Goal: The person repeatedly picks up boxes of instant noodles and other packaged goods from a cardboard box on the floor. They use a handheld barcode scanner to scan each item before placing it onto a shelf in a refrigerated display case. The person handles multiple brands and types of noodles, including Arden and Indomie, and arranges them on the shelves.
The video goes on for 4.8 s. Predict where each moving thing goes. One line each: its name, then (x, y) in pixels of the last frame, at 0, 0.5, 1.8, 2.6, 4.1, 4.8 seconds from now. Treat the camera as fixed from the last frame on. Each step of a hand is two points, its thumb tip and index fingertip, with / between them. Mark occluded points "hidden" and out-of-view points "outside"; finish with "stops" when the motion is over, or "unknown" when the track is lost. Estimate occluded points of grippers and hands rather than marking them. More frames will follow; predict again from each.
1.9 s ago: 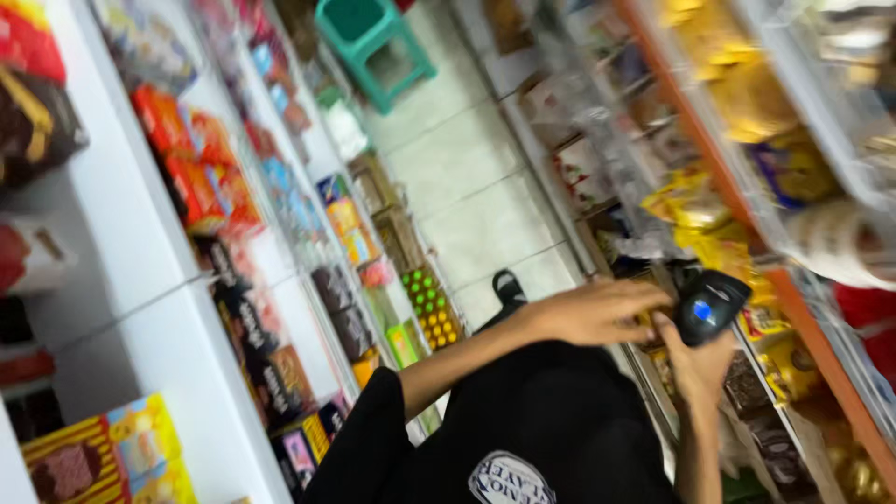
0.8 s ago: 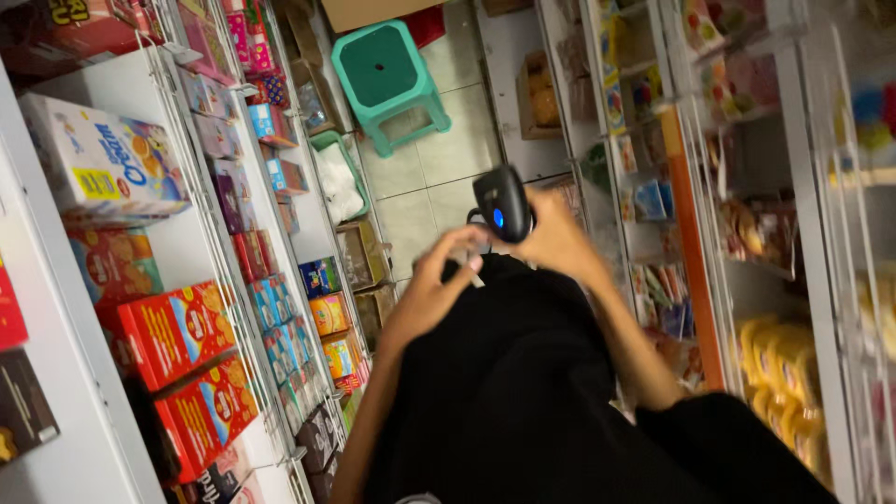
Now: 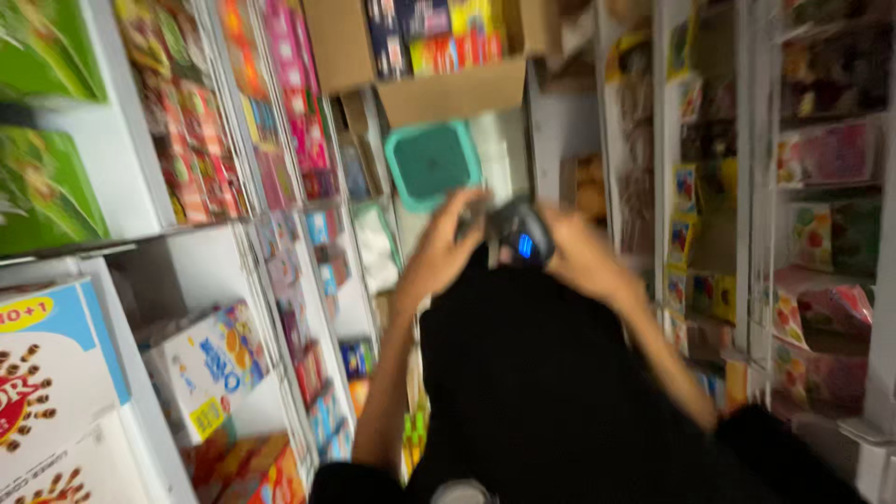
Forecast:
black handheld barcode scanner: (519, 234) (522, 52) outside hidden (439, 470) (460, 385)
navy and pink Arden box: (426, 17) (426, 17) outside (390, 388) outside (459, 447)
left hand: (485, 230)/(491, 196) (485, 121)/(483, 107) (460, 21)/outside outside/(383, 499) outside (481, 503)/(451, 469)
right hand: (505, 263)/(512, 225) (511, 80)/(520, 56) outside (416, 298)/(393, 308) outside/(456, 480) (493, 415)/(484, 404)

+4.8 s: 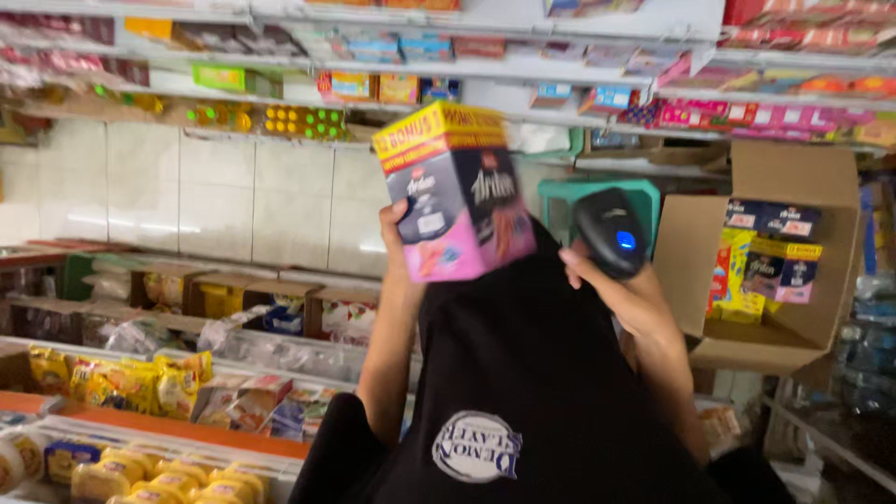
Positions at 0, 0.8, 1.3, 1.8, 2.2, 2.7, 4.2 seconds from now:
black handheld barcode scanner: (612, 232) (741, 205) (534, 101) (226, 117) (119, 145) (31, 75) outside
navy and pink Arden box: (455, 192) (660, 218) (454, 156) (182, 193) (66, 208) outside outside
left hand: (400, 202)/(423, 175) (624, 238)/(607, 170) (422, 220)/(363, 166) (189, 239)/(145, 220) (78, 275)/(37, 247) outside outside
right hand: (565, 254)/(573, 247) (699, 223)/(688, 206) (491, 164)/(488, 105) (221, 196)/(199, 126) (130, 219)/(104, 169) (42, 150)/(29, 100) outside

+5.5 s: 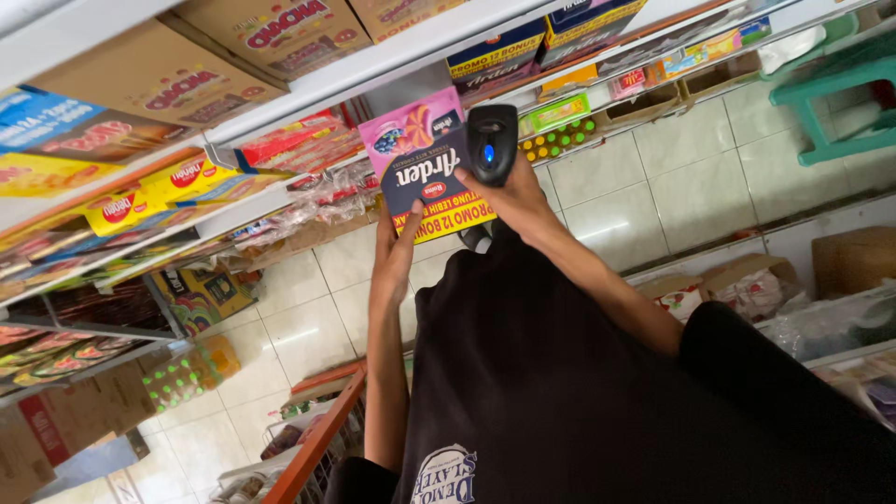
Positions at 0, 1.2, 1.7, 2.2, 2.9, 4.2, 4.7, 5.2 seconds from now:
black handheld barcode scanner: (491, 143) (501, 104) (495, 115) (484, 92) (483, 99) (556, 75) (629, 41) (669, 39)
navy and pink Arden box: (427, 165) (408, 107) (389, 104) (390, 103) (389, 95) hidden hidden hidden
left hand: (416, 204)/(408, 182) (383, 146)/(370, 145) (370, 126)/(373, 116) (375, 129)/(379, 115) (359, 94)/(366, 82) (472, 54)/(444, 41) (551, 24)/(521, 7) (572, 20)/(536, 13)
right hand: (455, 173)/(471, 148) (457, 124)/(468, 122) (447, 143)/(465, 121) (474, 107)/(482, 54) (478, 115)/(476, 93) (521, 91)/(545, 21) (584, 65)/outside (634, 66)/outside

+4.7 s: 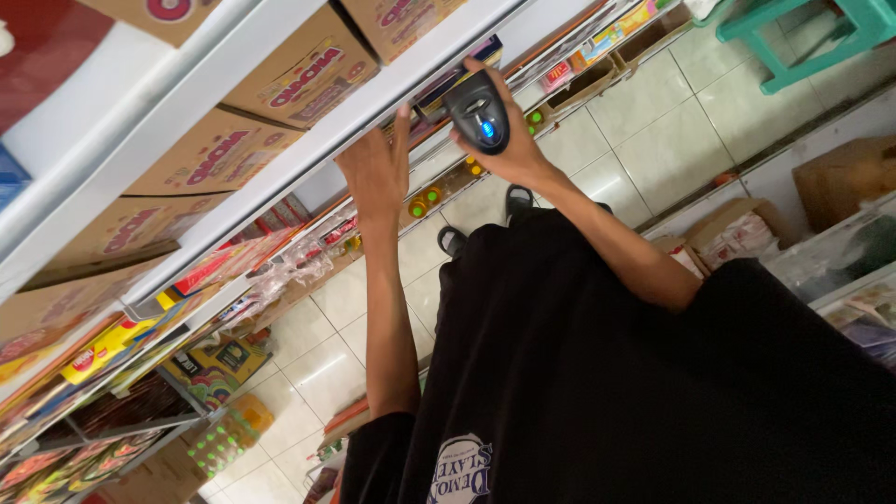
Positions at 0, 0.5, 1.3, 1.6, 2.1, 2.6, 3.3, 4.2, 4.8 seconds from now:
black handheld barcode scanner: (479, 113) (524, 93) (517, 92) (545, 71) (541, 71) (523, 54) (518, 52) (533, 59) (532, 52)
left hand: (406, 113)/(379, 99) (432, 94)/(402, 91) (436, 103)/(399, 103) (446, 101)/(404, 96) (428, 101)/(396, 91) (433, 101)/(398, 95) (422, 114)/(388, 98) (413, 118)/(384, 103) (414, 103)/(378, 97)
right hand: (450, 139)/(460, 71) (500, 124)/(508, 41) (495, 118)/(501, 97) (511, 104)/(512, 78) (510, 102)/(509, 88) (505, 89)/(513, 66) (493, 88)/(504, 52) (491, 83)/(497, 45) (490, 81)/(501, 30)

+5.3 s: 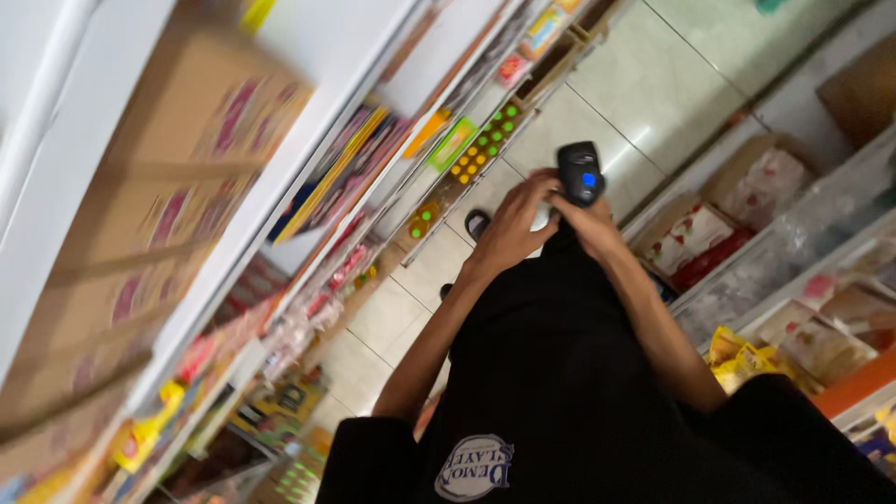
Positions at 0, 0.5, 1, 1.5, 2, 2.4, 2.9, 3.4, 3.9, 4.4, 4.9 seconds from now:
black handheld barcode scanner: (580, 174) outside outside outside outside outside outside outside outside outside outside
left hand: (555, 219)/(557, 182) outside outside outside outside outside outside outside outside outside outside
right hand: (549, 201)/(545, 180) (879, 103)/(884, 100) outside outside outside outside outside outside outside outside outside

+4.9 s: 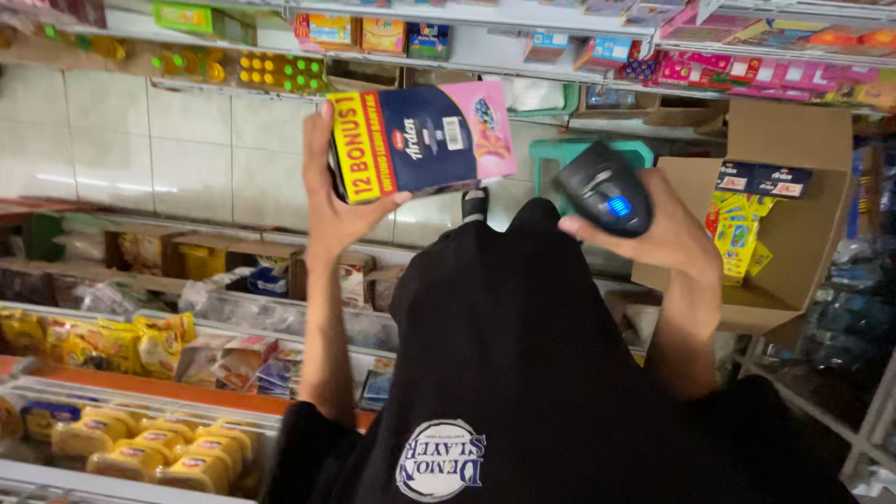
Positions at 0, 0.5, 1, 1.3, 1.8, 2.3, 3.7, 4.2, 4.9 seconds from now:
black handheld barcode scanner: (605, 190) (588, 167) (533, 131) (463, 99) (383, 183) hidden outside outside outside
navy and pink Arden box: (420, 140) (422, 189) (398, 164) (354, 164) (278, 174) (174, 118) outside outside outside
left hand: (415, 196)/(329, 104) (402, 245)/(354, 158) (320, 178)/(309, 130) (237, 226)/(245, 169) (233, 233)/(162, 184) (174, 203)/(54, 160) outside outside outside
right hand: (572, 228)/(601, 216) (542, 223)/(552, 189) (495, 207)/(504, 133) (433, 160)/(425, 104) (361, 119)/(325, 125) (232, 25)/(209, 56) outside outside outside

